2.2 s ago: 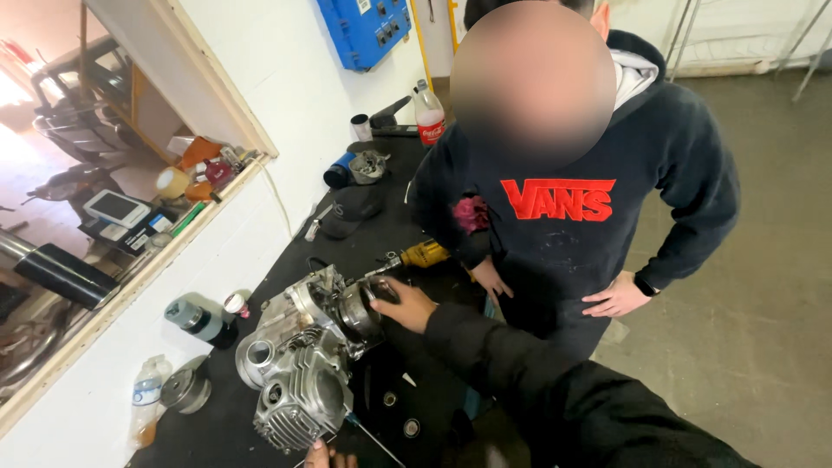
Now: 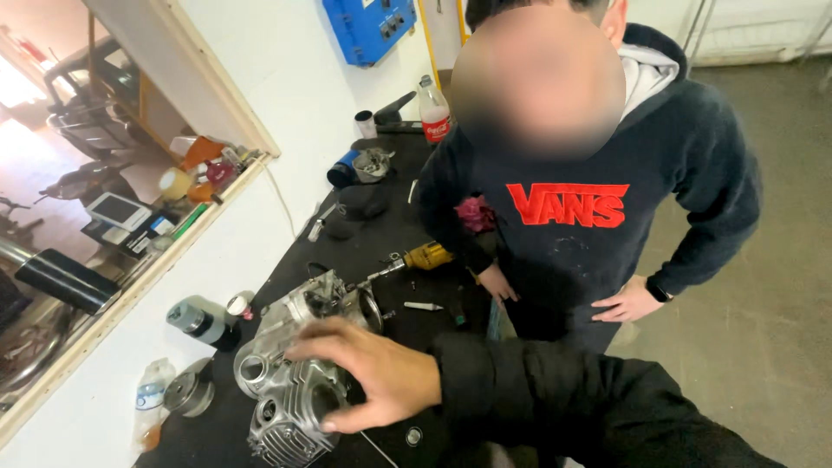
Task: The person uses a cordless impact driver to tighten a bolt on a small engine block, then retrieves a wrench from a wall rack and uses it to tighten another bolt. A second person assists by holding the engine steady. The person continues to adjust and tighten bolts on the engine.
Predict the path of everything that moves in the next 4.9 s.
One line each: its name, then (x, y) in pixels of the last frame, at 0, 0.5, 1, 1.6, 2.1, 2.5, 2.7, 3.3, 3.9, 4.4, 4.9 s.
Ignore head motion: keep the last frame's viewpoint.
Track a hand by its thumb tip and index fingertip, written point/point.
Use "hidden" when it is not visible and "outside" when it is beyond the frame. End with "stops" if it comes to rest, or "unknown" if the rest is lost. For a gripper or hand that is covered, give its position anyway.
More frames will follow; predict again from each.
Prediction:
right hand: (331, 427)/(296, 348) (411, 306)/(437, 188) (394, 383)/(388, 306) (355, 312)/(349, 275) (358, 316)/(351, 283) (367, 330)/(347, 285) (377, 336)/(348, 312) (370, 326)/(348, 289) (362, 314)/(352, 284) (369, 327)/(347, 295) (376, 338)/(347, 303)

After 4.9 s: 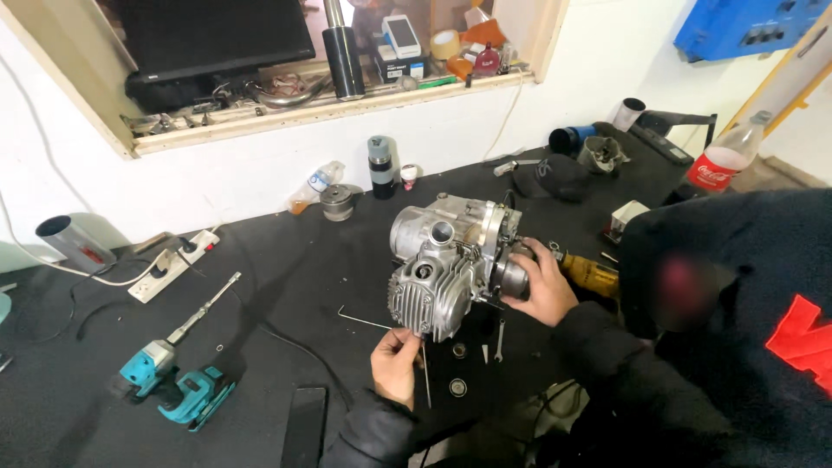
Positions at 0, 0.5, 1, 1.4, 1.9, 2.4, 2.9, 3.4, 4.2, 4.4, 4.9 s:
right hand: (506, 300)/(514, 253) (508, 282)/(521, 241) (514, 263)/(530, 236) (510, 275)/(524, 240) (507, 300)/(519, 249) (508, 281)/(524, 238) (508, 282)/(524, 239) (509, 283)/(527, 240) (506, 297)/(525, 246) (508, 298)/(521, 250) (512, 282)/(525, 240)

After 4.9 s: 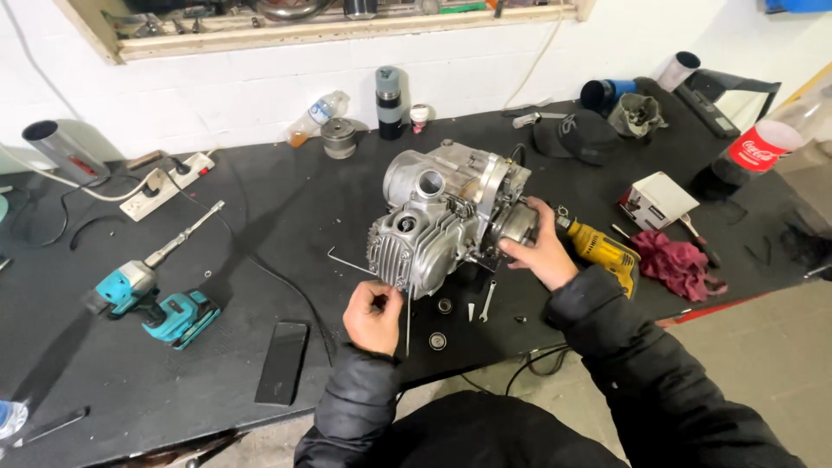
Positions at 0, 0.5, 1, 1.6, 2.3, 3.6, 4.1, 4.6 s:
right hand: (503, 245)/(527, 200) (502, 255)/(517, 208) (499, 260)/(509, 214) (501, 245)/(526, 197) (499, 247)/(526, 197) (503, 250)/(521, 200) (500, 263)/(500, 227) (502, 255)/(516, 205)

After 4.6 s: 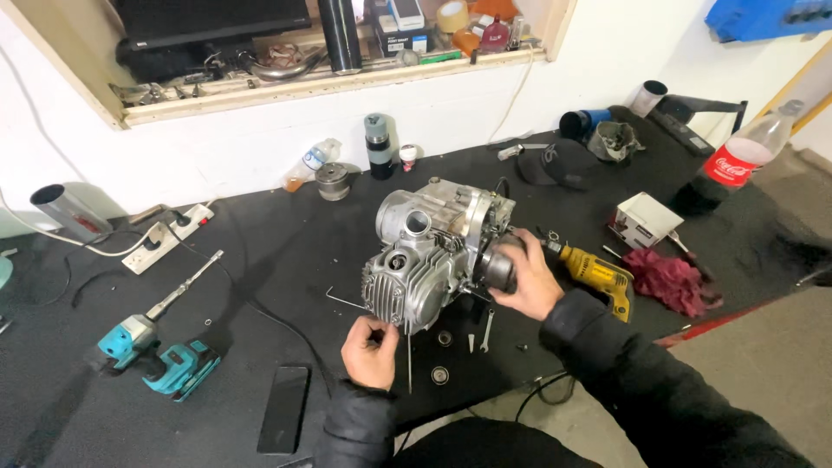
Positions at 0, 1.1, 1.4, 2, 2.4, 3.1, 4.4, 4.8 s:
right hand: (494, 286)/(503, 238) (494, 267)/(508, 230) (490, 285)/(505, 233) (494, 287)/(501, 242) (491, 285)/(510, 233) (492, 277)/(511, 230) (489, 275)/(512, 229) (496, 260)/(515, 228)

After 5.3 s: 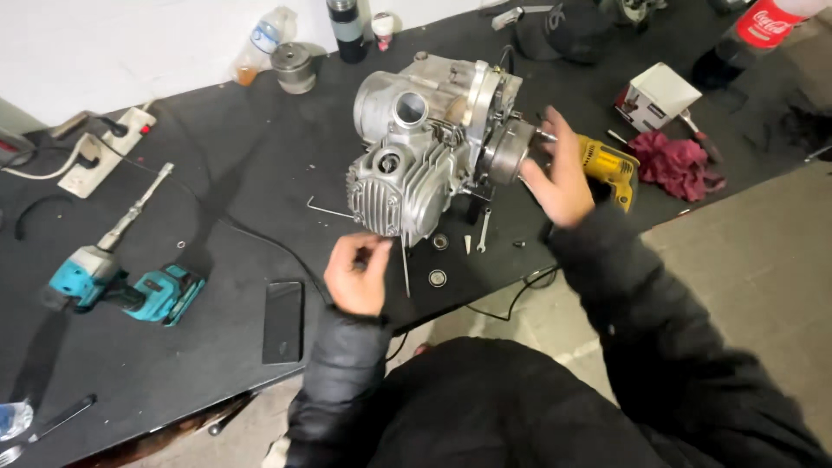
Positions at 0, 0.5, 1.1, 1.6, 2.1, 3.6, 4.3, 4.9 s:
small silver wrench: (484, 231) (484, 231) (499, 224) (398, 294) (354, 254) (373, 252) (384, 255) (383, 255)
left hand: (381, 244)/(372, 245) (349, 337)/(336, 346) (369, 353)/(357, 347) (384, 339)/(377, 325) (332, 348)/(328, 332) (353, 246)/(343, 238) (378, 242)/(367, 238) (380, 242)/(371, 242)
right hand: (523, 169)/(545, 127) (479, 238)/(493, 237) (499, 220)/(502, 220) (416, 291)/(404, 289) (385, 239)/(370, 234) (388, 251)/(397, 256) (405, 262)/(404, 267) (418, 263)/(407, 267)

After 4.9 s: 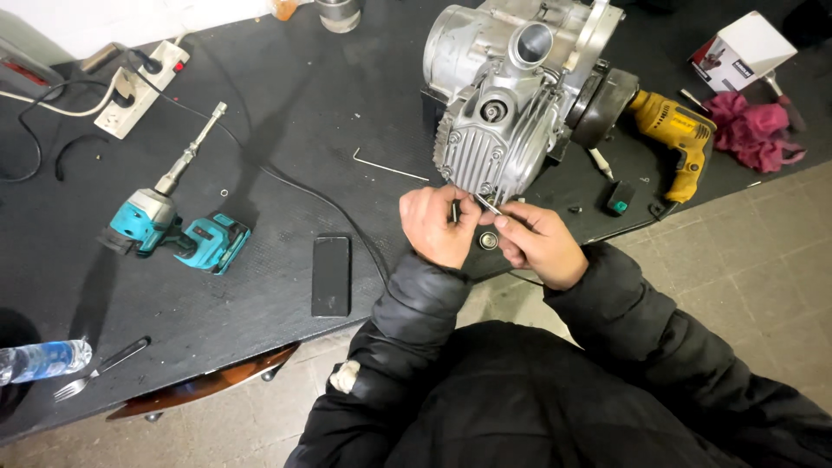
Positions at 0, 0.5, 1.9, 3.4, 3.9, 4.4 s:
small silver wrench: (491, 208) (479, 205) hidden (540, 255) (485, 229) (447, 200)
left hand: (465, 195)/(459, 194) (450, 193)/(439, 185) (425, 173)/(412, 146) (455, 197)/(458, 195) (448, 209)/(446, 198) (405, 217)/(410, 211)
right hand: (501, 221)/(485, 224) (483, 216)/(469, 225) (428, 245)/(428, 243) (536, 266)/(535, 271) (484, 242)/(471, 244) (457, 194)/(437, 200)

